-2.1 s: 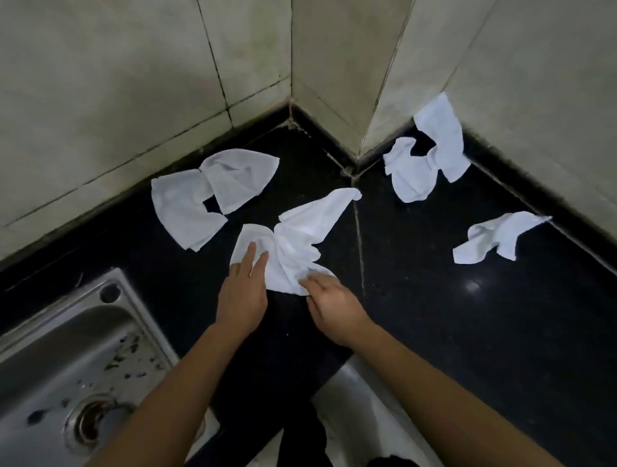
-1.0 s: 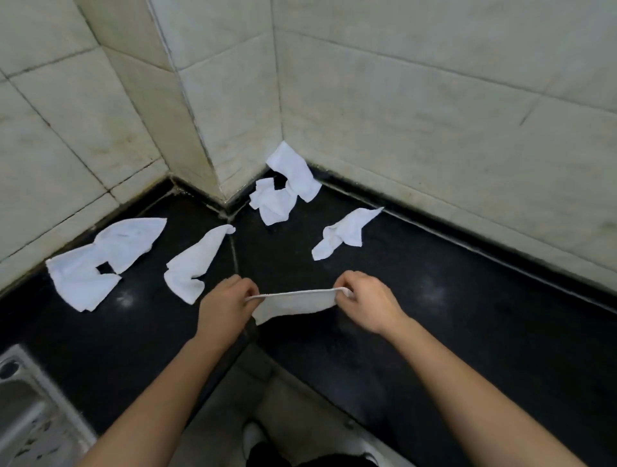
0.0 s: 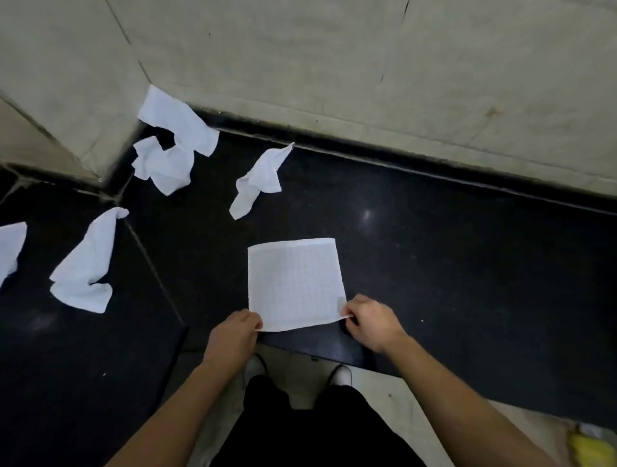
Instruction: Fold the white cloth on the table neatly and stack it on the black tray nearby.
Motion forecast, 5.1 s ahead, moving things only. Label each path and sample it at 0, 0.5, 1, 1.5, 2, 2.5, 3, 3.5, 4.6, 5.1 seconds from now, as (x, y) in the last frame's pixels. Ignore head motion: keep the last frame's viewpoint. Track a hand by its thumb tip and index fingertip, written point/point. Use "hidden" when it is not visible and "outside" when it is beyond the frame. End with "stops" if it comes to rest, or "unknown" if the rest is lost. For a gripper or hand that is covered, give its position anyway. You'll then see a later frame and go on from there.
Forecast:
white square cloth: (296, 284) (295, 288) (297, 275) (293, 273) (291, 273) (297, 272) (300, 272) (294, 270) (270, 274) (273, 277)
left hand: (249, 340)/(255, 332) (252, 315)/(255, 308) (251, 258)/(250, 254) (248, 256)/(242, 249) (276, 274)/(266, 251) (285, 280)/(272, 253) (287, 277)/(273, 249) (257, 256)/(240, 247) (259, 289)/(258, 254) (262, 295)/(259, 257)
right hand: (349, 316)/(344, 314) (348, 308)/(343, 302) (337, 256)/(338, 253) (334, 250)/(343, 240) (289, 272)/(295, 249) (314, 268)/(323, 245) (334, 277)/(337, 281) (333, 261)/(335, 261) (282, 287)/(286, 255) (280, 293)/(286, 252)

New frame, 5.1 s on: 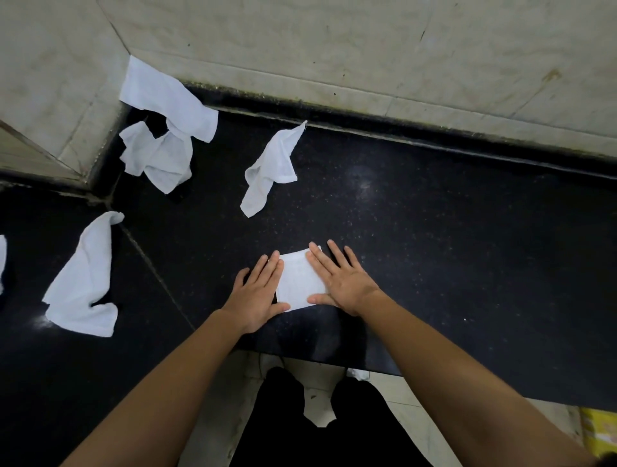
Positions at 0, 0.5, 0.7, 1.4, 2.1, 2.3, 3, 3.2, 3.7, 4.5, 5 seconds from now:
white square cloth: (299, 279) (298, 292) (298, 291) (321, 307) outside outside outside outside outside outside outside
left hand: (289, 301)/(280, 257) (281, 289)/(265, 266) (281, 284)/(267, 250) (312, 297)/(315, 294) outside outside outside outside outside outside outside
right hand: (309, 297)/(311, 250) (324, 293)/(328, 289) (324, 291)/(326, 288) (334, 302)/(329, 293) outside outside outside outside outside outside outside

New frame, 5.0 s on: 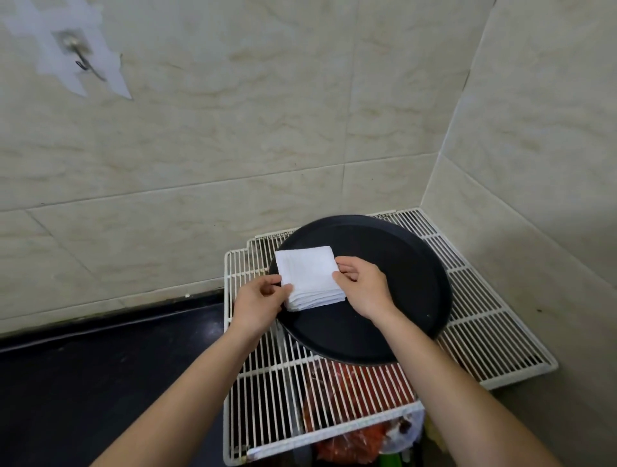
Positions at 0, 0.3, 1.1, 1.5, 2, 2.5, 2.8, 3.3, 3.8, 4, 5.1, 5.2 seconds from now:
left hand: (290, 285)/(284, 280) (213, 274)/(195, 256) unknown
right hand: (336, 275)/(337, 259) (318, 240)/(330, 218) outside unknown

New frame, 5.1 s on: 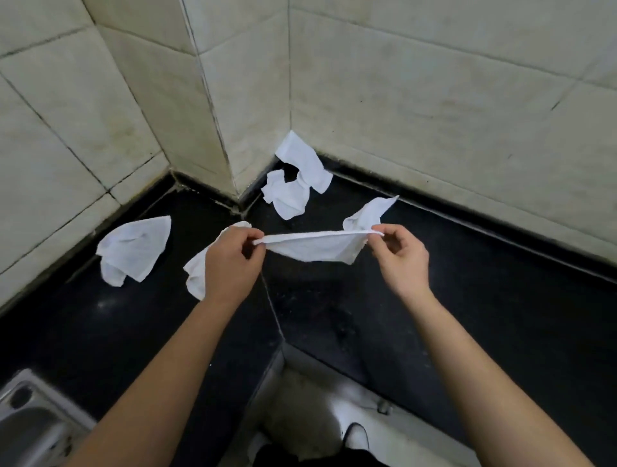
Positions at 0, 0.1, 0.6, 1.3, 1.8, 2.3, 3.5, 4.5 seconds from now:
white square cloth: (316, 245) (308, 258) (298, 342) (296, 320) (290, 317) (292, 319) (275, 318) (267, 323)
left hand: (259, 243)/(261, 237) (258, 274)/(259, 267) (260, 391)/(264, 387) (251, 307)/(248, 305) (252, 309)/(243, 297) (268, 325)/(256, 301) (236, 341)/(230, 325) (252, 342)/(251, 304)
right hand: (372, 235)/(371, 231) (366, 265)/(366, 261) (354, 380)/(351, 382) (338, 295)/(338, 291) (326, 299)/(329, 282) (292, 316)/(297, 294) (288, 305)/(293, 296) (279, 335)/(285, 298)

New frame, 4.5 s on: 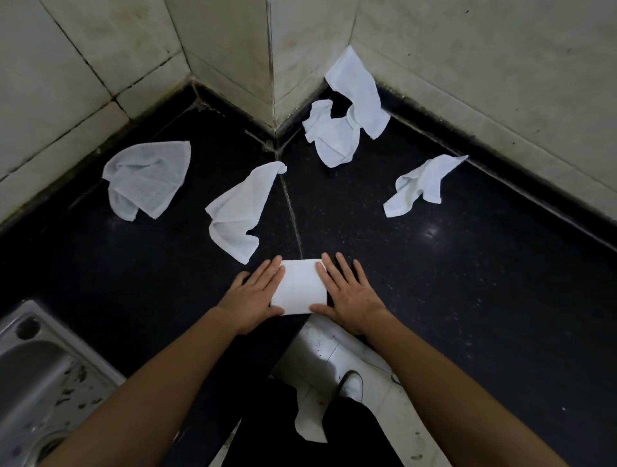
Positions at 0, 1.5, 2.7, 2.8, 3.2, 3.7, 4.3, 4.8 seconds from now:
white square cloth: (299, 286) (394, 287) outside outside outside outside outside outside
left hand: (282, 306)/(283, 263) (384, 266)/(390, 261) outside outside outside outside outside outside
right hand: (312, 303)/(322, 261) (423, 272)/(423, 271) outside outside outside unknown

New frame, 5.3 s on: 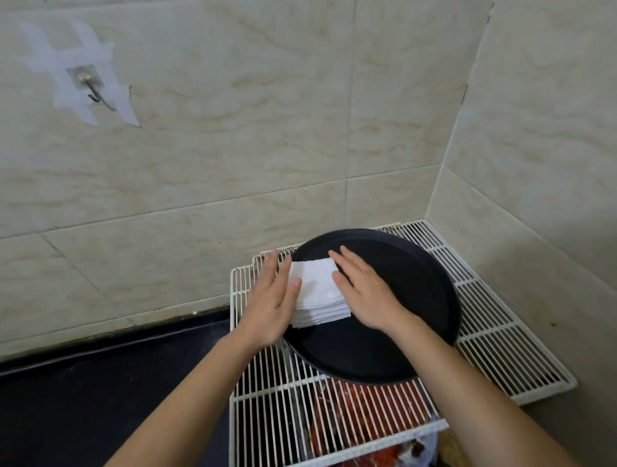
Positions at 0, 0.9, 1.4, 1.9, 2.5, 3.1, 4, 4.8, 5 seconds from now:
left hand: (297, 279)/(287, 253) (131, 328)/(92, 290) outside unknown
right hand: (335, 271)/(332, 251) (214, 282)/(233, 230) outside unknown

